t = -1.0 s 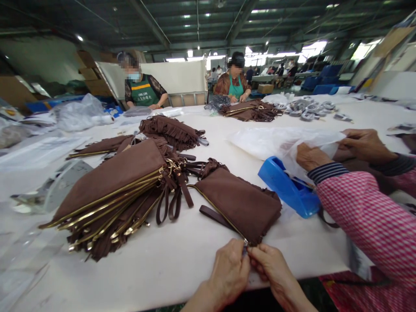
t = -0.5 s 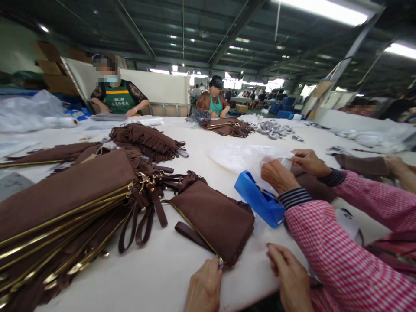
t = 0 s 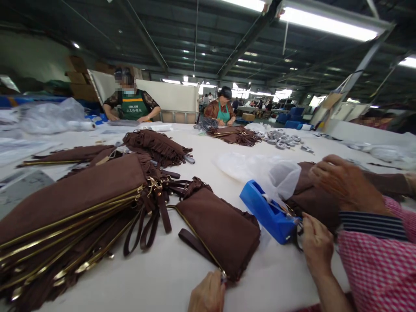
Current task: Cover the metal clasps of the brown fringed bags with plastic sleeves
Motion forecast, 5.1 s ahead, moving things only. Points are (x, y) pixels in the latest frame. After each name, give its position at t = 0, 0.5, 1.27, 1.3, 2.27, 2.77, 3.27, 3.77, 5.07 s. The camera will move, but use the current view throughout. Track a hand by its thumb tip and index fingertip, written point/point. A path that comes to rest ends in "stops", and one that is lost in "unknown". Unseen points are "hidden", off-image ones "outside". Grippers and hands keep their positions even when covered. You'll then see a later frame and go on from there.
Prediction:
small clear plastic sleeve: (223, 277) (222, 273) (217, 281) (217, 281) (224, 294) (229, 303) (247, 303) outside outside
piece of clear tape: hidden hidden (294, 235) (285, 241) hidden hidden hidden hidden hidden
left hand: (221, 284)/(223, 273) (220, 284)/(222, 273) (219, 282)/(224, 279) (219, 281)/(224, 279) (220, 296)/(222, 274) (218, 288)/(223, 286) (219, 291)/(221, 284) (229, 278)/(221, 286) (219, 274)/(216, 277)
right hand: (300, 209)/(297, 206) (292, 211)/(292, 214) (287, 245)/(287, 250) (282, 249)/(282, 254) (225, 279)/(230, 295) (227, 290)/(227, 295) (229, 287)/(234, 291) (225, 286)/(229, 285) (216, 280)/(226, 291)

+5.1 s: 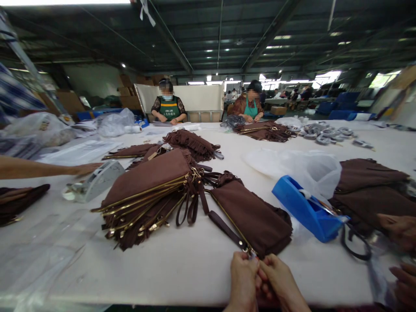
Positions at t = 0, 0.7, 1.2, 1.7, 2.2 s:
brown fringed bag with wrist strap: (252, 217) (251, 218) (251, 220) (251, 212) (247, 207)
small clear plastic sleeve: (253, 257) (245, 258) (238, 255) stops
left hand: (258, 251)/(253, 256) (250, 261)/(252, 265) (229, 243)/(236, 236) (221, 256)/(221, 253) (245, 294)/(235, 286)
right hand: (253, 258)/(263, 269) (254, 260)/(263, 271) (266, 274)/(267, 279) (248, 250)/(244, 246) (281, 224)/(281, 221)

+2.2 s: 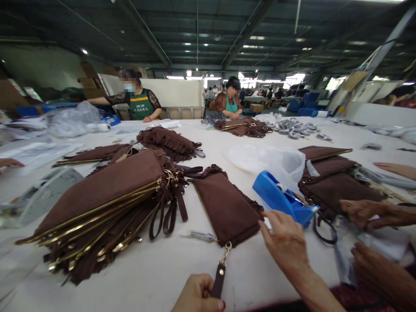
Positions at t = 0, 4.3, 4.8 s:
left hand: (226, 308)/(216, 299) outside outside

